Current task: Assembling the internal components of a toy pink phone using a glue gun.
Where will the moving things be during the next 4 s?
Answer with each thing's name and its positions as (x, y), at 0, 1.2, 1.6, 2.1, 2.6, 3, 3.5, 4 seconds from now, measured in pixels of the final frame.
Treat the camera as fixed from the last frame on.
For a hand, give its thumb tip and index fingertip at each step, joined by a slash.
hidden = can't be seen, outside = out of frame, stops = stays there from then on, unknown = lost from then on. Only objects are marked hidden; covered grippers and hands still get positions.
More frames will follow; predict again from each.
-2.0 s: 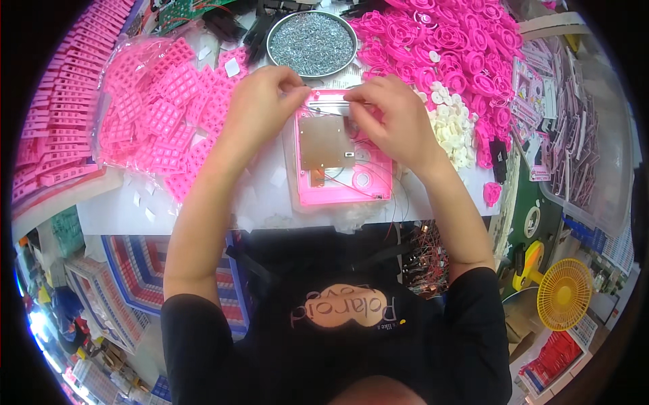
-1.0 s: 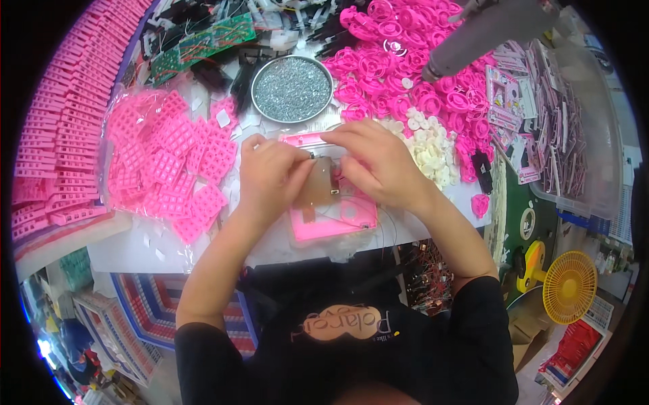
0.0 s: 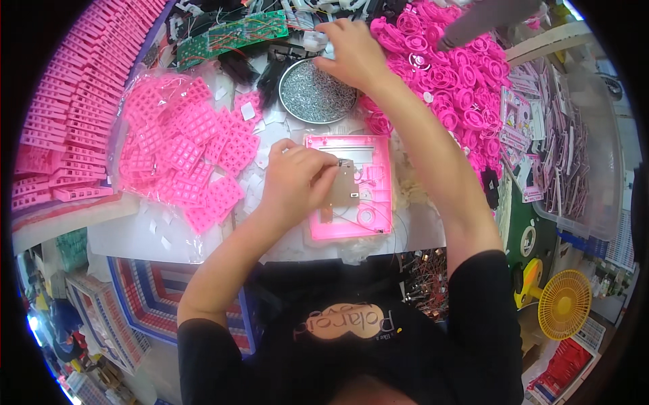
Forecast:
white plastic battery compartment: (319, 44) (348, 184) (346, 187) (344, 186) (344, 184) (342, 188) stops
right hand: (320, 50)/(319, 31) (353, 203)/(347, 163) (352, 202)/(341, 169) (354, 201)/(347, 170) (349, 201)/(347, 167) (353, 202)/(346, 172) (356, 198)/(353, 179) (362, 194)/(357, 179)

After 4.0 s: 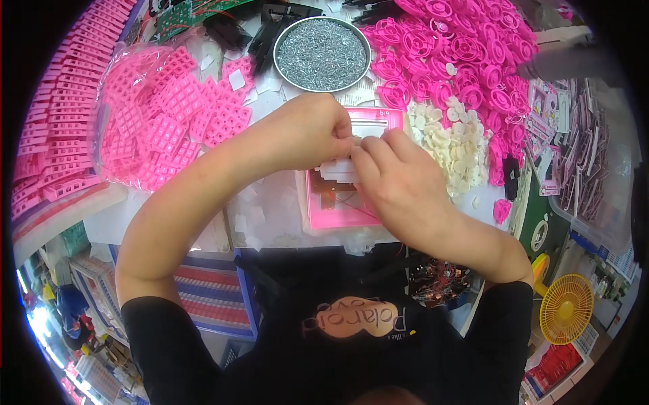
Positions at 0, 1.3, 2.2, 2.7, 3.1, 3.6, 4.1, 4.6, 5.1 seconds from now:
white plastic battery compartment: (343, 169) (360, 162) (350, 165) (350, 167) (366, 163) (369, 161) (369, 161) (369, 161) (363, 163)
gray electric screwdriver: (575, 63) (575, 63) (575, 63) (560, 54) (546, 47) (522, 38) (554, 68) (551, 227) (525, 191)
left hand: (348, 148)/(335, 147) (352, 142)/(343, 142) (355, 148)/(346, 144) (352, 148)/(345, 142) (350, 148)/(342, 141) (332, 64)/(322, 57) (355, 75)/(338, 68) (358, 183)/(354, 171) (344, 180)/(348, 147)
right hand: (371, 177)/(366, 159) (367, 180)/(368, 141) (376, 180)/(376, 165) (380, 184)/(378, 167) (428, 149)/(430, 101) (517, 23)/outside (497, 62)/(471, 3) (466, 238)/(474, 161) (429, 173)/(440, 113)

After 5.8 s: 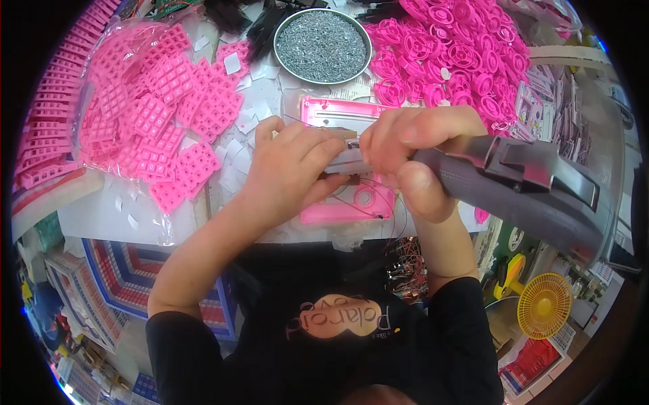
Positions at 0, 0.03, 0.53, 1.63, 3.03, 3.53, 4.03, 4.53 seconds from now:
pink toy housing with circuit board: (348, 174) (348, 174) (346, 177) (357, 166) (362, 170) (362, 170) (357, 166) (354, 156)
white plastic battery compartment: (349, 159) (348, 159) (342, 166) (355, 114) (377, 119) (372, 120) (374, 119) (347, 123)
gray electric screwdriver: (507, 192) (507, 192) (496, 206) hidden (577, 164) (570, 188) (499, 85) (493, 28)
left hand: (337, 179)/(344, 147) (338, 179)/(344, 147) (336, 177)/(345, 150) (333, 166)/(332, 114) (359, 141)/(356, 135) (361, 152)/(368, 145) (354, 131)/(362, 114) (319, 142)/(334, 83)
right hand: (395, 177)/(407, 124) (392, 178)/(406, 125) (360, 199)/(362, 150) (371, 133)/(372, 110) (496, 131)/(503, 82) (479, 161)/(491, 116) (399, 77)/(411, 66) (492, 31)/outside

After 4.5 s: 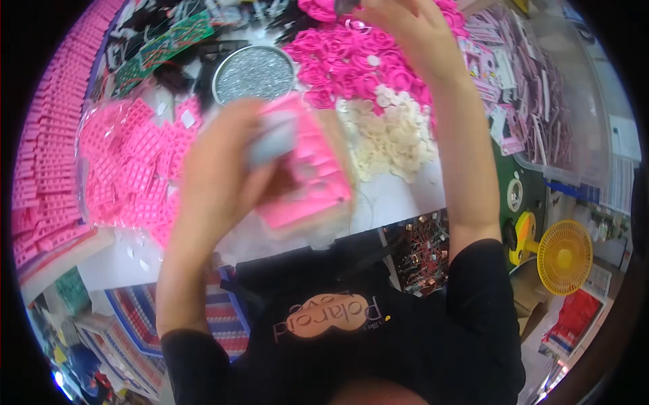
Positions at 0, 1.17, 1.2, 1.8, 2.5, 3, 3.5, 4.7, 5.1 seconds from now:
gray electric screwdriver: (350, 5) (438, 28) stops
dark pink ring-shaped knob: hidden (340, 157) (341, 163) (322, 171) (327, 171) (322, 177) stops
pink toy front panel with keypad holes: hidden hidden hidden hidden hidden hidden hidden (293, 150) (267, 160)
cartoon-printed face card: hidden hidden hidden hidden hidden hidden hidden (300, 159) (254, 170)
left hand: (266, 161)/(261, 110) (336, 173)/(337, 164) (336, 181)/(336, 175) (320, 233)/(321, 189) (320, 231)/(326, 189) unknown
right hand: (363, 6)/outside (350, 155)/(348, 135) (348, 160)/(347, 143) (330, 162)/(336, 158) (332, 162)/(331, 150) (391, 171)/(389, 158) (457, 121)/(458, 114) (325, 179)/(313, 141) (310, 186)/(304, 144)

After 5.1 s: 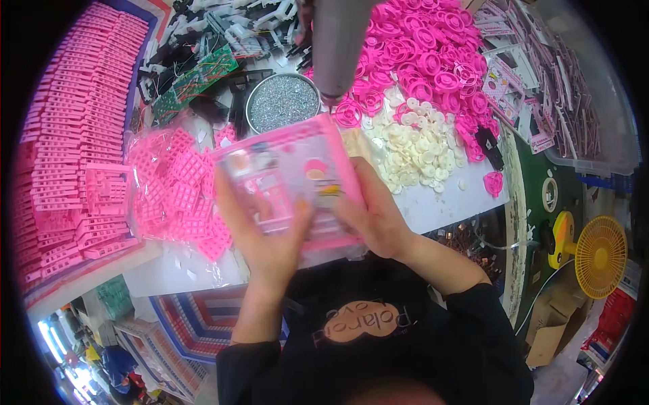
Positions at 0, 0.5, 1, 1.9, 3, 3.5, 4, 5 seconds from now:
pink toy front panel with keypad holes: (294, 182) (317, 180) (311, 187) (289, 177) (334, 190) (330, 184) stops
cartoon-printed face card: (284, 192) (300, 193) (301, 202) (286, 190) hidden hidden hidden hidden
left hand: (296, 209)/(215, 177) (311, 218)/(256, 173) (320, 225)/(264, 181) (207, 172)/(240, 159) (302, 243)/(309, 228) (337, 236)/(337, 203) (348, 231)/(348, 217) (339, 220)/(336, 197)
right hand: (332, 203)/(327, 164) (329, 221)/(325, 169) (330, 242)/(318, 177) (338, 226)/(324, 195) (368, 191)/(352, 143) (405, 172)/(399, 158) (394, 188)/(391, 177) (355, 188)/(355, 176)

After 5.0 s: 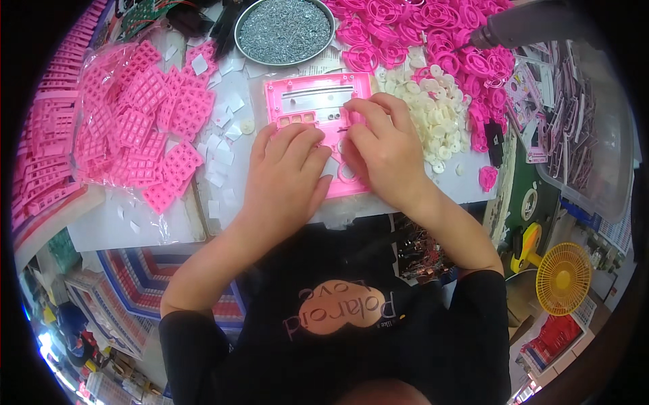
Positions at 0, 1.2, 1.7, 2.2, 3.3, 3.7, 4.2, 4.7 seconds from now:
gray electric screwdriver: (532, 24) hidden (548, 135) (540, 188) (556, 86) (533, 22) hidden hidden
pink keypad button sheet: hidden hidden hidden hidden hidden hidden (284, 162) (300, 136)
left hand: (324, 179)/(327, 150) (294, 30)/(286, 26) (340, 152)/(344, 146) (345, 174)/(345, 163) (206, 118)/(193, 106) (184, 120)/(184, 113) (257, 154)/(280, 152) (245, 166)/(257, 170)

